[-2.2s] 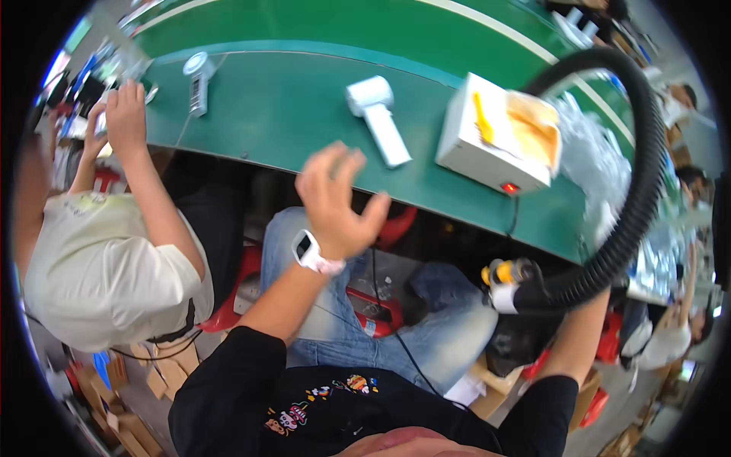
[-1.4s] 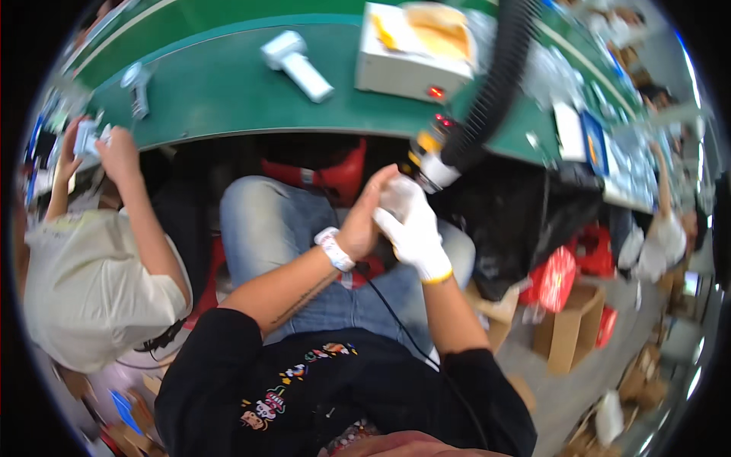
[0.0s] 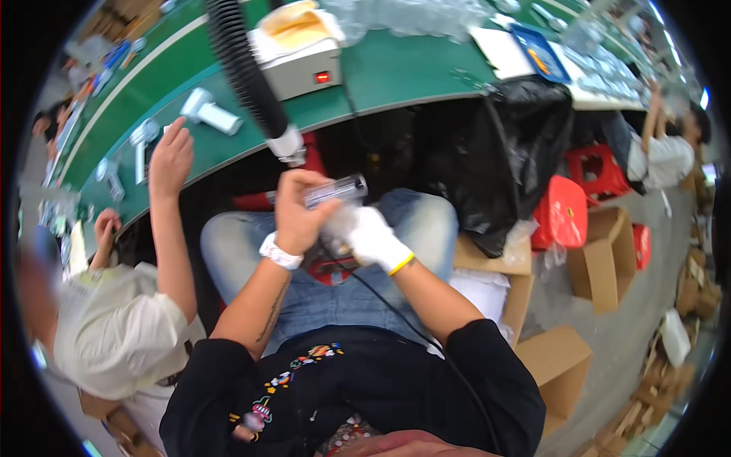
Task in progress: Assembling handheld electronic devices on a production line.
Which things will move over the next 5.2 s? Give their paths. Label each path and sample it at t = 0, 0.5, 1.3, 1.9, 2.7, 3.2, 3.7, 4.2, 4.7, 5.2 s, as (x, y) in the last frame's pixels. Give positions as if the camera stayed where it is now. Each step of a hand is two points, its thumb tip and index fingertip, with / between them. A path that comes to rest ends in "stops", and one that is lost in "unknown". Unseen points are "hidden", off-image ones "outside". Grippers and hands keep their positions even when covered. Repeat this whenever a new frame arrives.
light blue handheld fan: (209, 111) (209, 111) (134, 147) (303, 162) (307, 174) (310, 206) (313, 240) (324, 285) (194, 55) (265, 15)
clear plastic handle cover: (337, 191) (350, 194) (324, 167) (350, 214) (325, 213) (334, 218) (339, 246) (347, 285) (193, 46) hidden
small clear plastic bag: (340, 224) (534, 137) hidden hidden hidden hidden hidden hidden hidden hidden
left hand: (329, 195)/(320, 181) (317, 173)/(327, 184) (146, 145)/(128, 149) (313, 169)/(309, 161) (319, 189)/(324, 178) (286, 197)/(293, 166) (299, 226)/(306, 207) (327, 304)/(318, 283) (203, 60)/(195, 46) (259, 169)/(280, 149)
right hand: (333, 235)/(330, 226) (540, 145)/(552, 139) (308, 213)/(297, 182) (342, 234)/(340, 203) (316, 235)/(316, 202) (355, 191)/(341, 176) (348, 263)/(331, 223) (347, 301)/(337, 285) (405, 14)/(415, 1) (375, 160)/(393, 104)

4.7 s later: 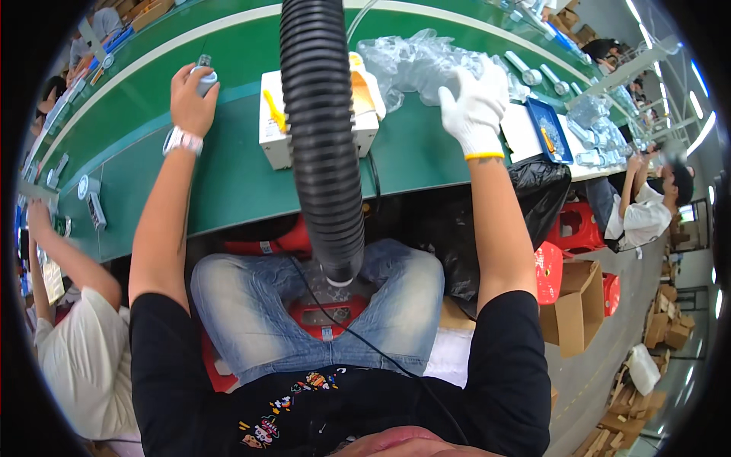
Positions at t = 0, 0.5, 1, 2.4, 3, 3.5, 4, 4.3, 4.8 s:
light blue handheld fan: (204, 77) (299, 51) stops
light blue handheld fan: (91, 200) (91, 200) (91, 200) (130, 153) (321, 260) (307, 324) (328, 372) (307, 323) (240, 57)
clear plastic handle cover: hidden hidden (339, 305) (385, 235) (363, 315) (350, 362) (346, 377) (289, 269) (228, 48)
left hand: (212, 82)/(206, 64) (274, 243)/(293, 218) (316, 253)/(330, 233) (128, 161)/(132, 156) (321, 277)/(317, 242) (305, 346)/(298, 295) (331, 385)/(331, 375) (315, 338)/(309, 316) (229, 62)/(213, 57)
right hand: (443, 86)/(457, 74) (401, 257)/(428, 204) (341, 303)/(339, 274) (340, 252)/(332, 226) (331, 317)/(331, 278) (322, 347)/(310, 323) (348, 382)/(338, 366) (338, 332)/(327, 310) (359, 275)/(355, 271)

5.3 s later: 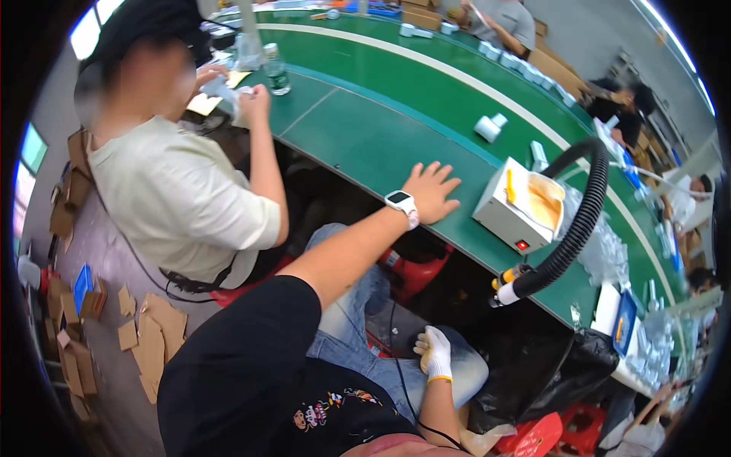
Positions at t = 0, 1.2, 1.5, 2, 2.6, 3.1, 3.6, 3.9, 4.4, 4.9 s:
left hand: (454, 199)/(455, 175) (436, 192)/(439, 164) (439, 191)/(441, 166) (436, 191)/(438, 166) (437, 190)/(439, 165) (439, 192)/(441, 169) (454, 201)/(452, 176) (455, 202)/(453, 175) unknown

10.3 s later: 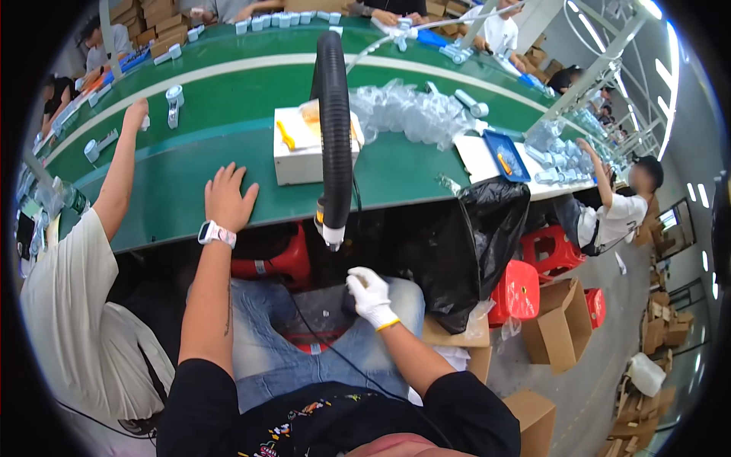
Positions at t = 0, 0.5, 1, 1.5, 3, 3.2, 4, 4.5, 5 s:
light blue handheld fan: (174, 104) (174, 104) (174, 104) (174, 104) (174, 104) (174, 104) (174, 104) (174, 104) (148, 152)
clear plastic handle cover: hidden hidden hidden hidden hidden (384, 187) (318, 266) (321, 267) (313, 265)
small clear plastic bag: hidden hidden (412, 158) (480, 250) hidden hidden hidden hidden hidden
small clear plastic bag: hidden hidden hidden hidden (387, 98) (385, 187) (377, 290) hidden hidden
left hand: (250, 186)/(238, 167) (250, 189)/(237, 171) (245, 189)/(233, 171) (255, 183)/(245, 165) (245, 186)/(234, 171) (242, 204)/(236, 188) (296, 247)/(305, 242) (296, 250)/(314, 237) (169, 147)/(143, 144)
right hand: (348, 275)/(348, 271) (364, 138)/(366, 125) (437, 159)/(437, 155) (461, 264)/(460, 264) (379, 126)/(383, 117) (396, 194)/(397, 183) (387, 297)/(382, 281) (412, 280)/(414, 262) (313, 278)/(310, 251)

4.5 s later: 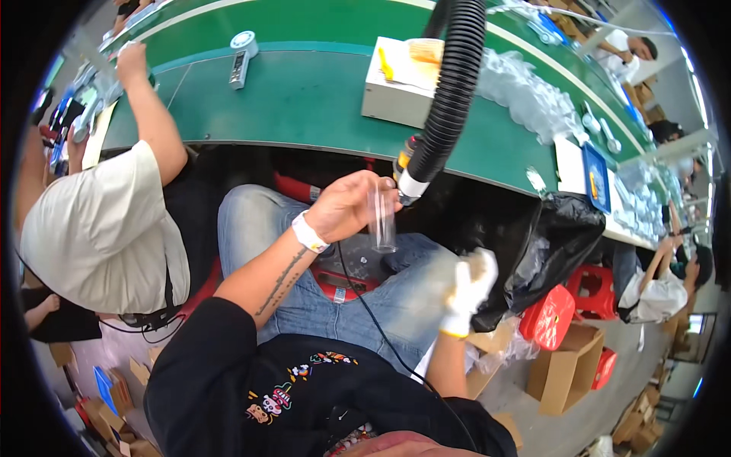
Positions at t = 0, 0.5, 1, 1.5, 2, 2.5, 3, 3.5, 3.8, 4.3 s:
light blue handheld fan: (242, 57) (235, 48) (339, 190) (389, 209) (374, 209) (357, 224) (344, 314) (334, 270) (299, 63) (356, 13)
clear plastic handle cover: (383, 217) (374, 211) (401, 203) (386, 250) (381, 242) (371, 249) (366, 313) (355, 278) (318, 44) (360, 3)
left hand: (362, 189)/(386, 182) (253, 50)/(224, 41) (340, 183)/(349, 171) (396, 229)/(399, 204) (375, 199)/(369, 165) (344, 184)/(362, 180) (338, 319)/(349, 305) (320, 262)/(329, 250) (287, 53)/(288, 53) (343, 18)/outside
right hand: (467, 266)/(475, 248) (369, 225)/(376, 195) (417, 206)/(401, 192) (370, 265)/(383, 233) (412, 236)/(368, 227) (378, 264)/(375, 226) (359, 328)/(351, 304) (367, 290)/(364, 264) (478, 173)/(490, 160) (476, 52)/(478, 40)

